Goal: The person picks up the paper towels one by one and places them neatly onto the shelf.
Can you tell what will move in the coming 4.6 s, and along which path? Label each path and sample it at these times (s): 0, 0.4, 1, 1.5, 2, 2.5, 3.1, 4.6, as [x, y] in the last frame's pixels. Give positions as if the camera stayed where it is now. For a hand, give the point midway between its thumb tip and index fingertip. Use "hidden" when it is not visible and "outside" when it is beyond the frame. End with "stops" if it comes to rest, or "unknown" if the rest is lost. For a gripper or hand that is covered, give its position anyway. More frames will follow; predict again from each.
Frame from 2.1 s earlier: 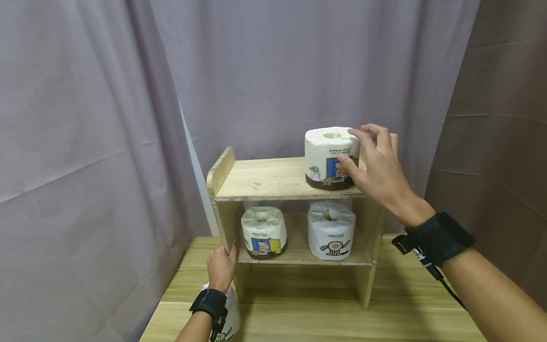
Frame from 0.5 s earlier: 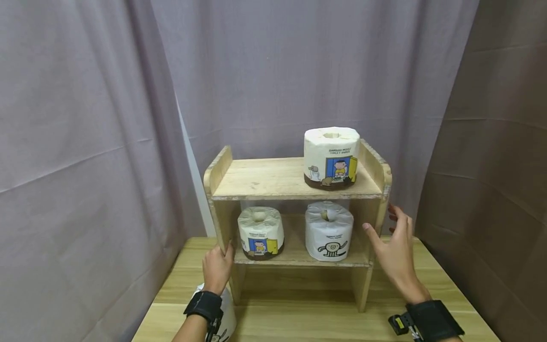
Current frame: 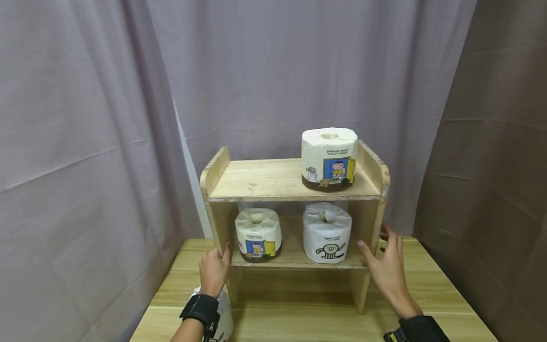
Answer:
left hand: [238, 249] [239, 247] [238, 250] [237, 251] [239, 254] [236, 257] [230, 275] [234, 303]
right hand: [380, 232] [378, 236] [372, 241] [371, 244] stops

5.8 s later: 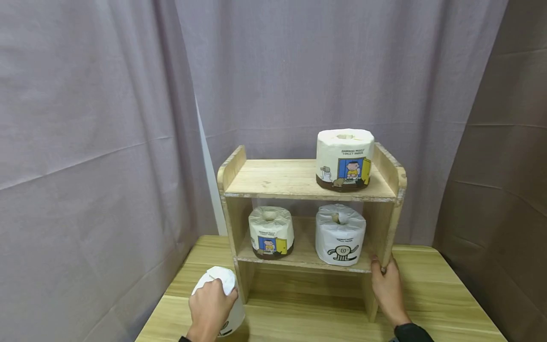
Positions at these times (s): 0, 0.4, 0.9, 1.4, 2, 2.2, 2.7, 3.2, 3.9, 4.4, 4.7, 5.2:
white wrapped paper roll with black cartoon print: [218, 302] [218, 298] [220, 291] [219, 279] [223, 262] [222, 258] [221, 250] [222, 233] [231, 211] [235, 199] [235, 188] [244, 171]
left hand: [238, 292] [237, 289] [237, 282] [237, 270] [237, 255] [237, 250] [235, 242] [236, 226] [244, 203] [248, 189] [248, 178] [256, 162]

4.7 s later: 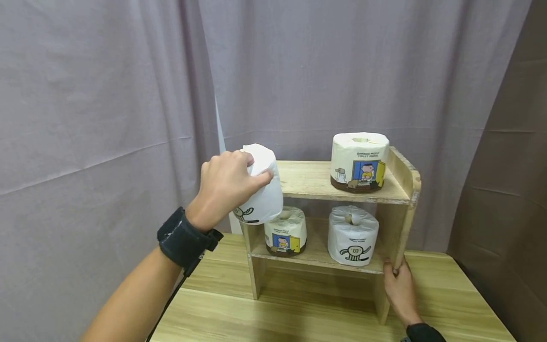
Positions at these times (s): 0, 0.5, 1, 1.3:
white wrapped paper roll with black cartoon print: [257, 184] [265, 169] [270, 163] [274, 158]
left hand: [267, 176] [275, 162] [284, 156] [287, 151]

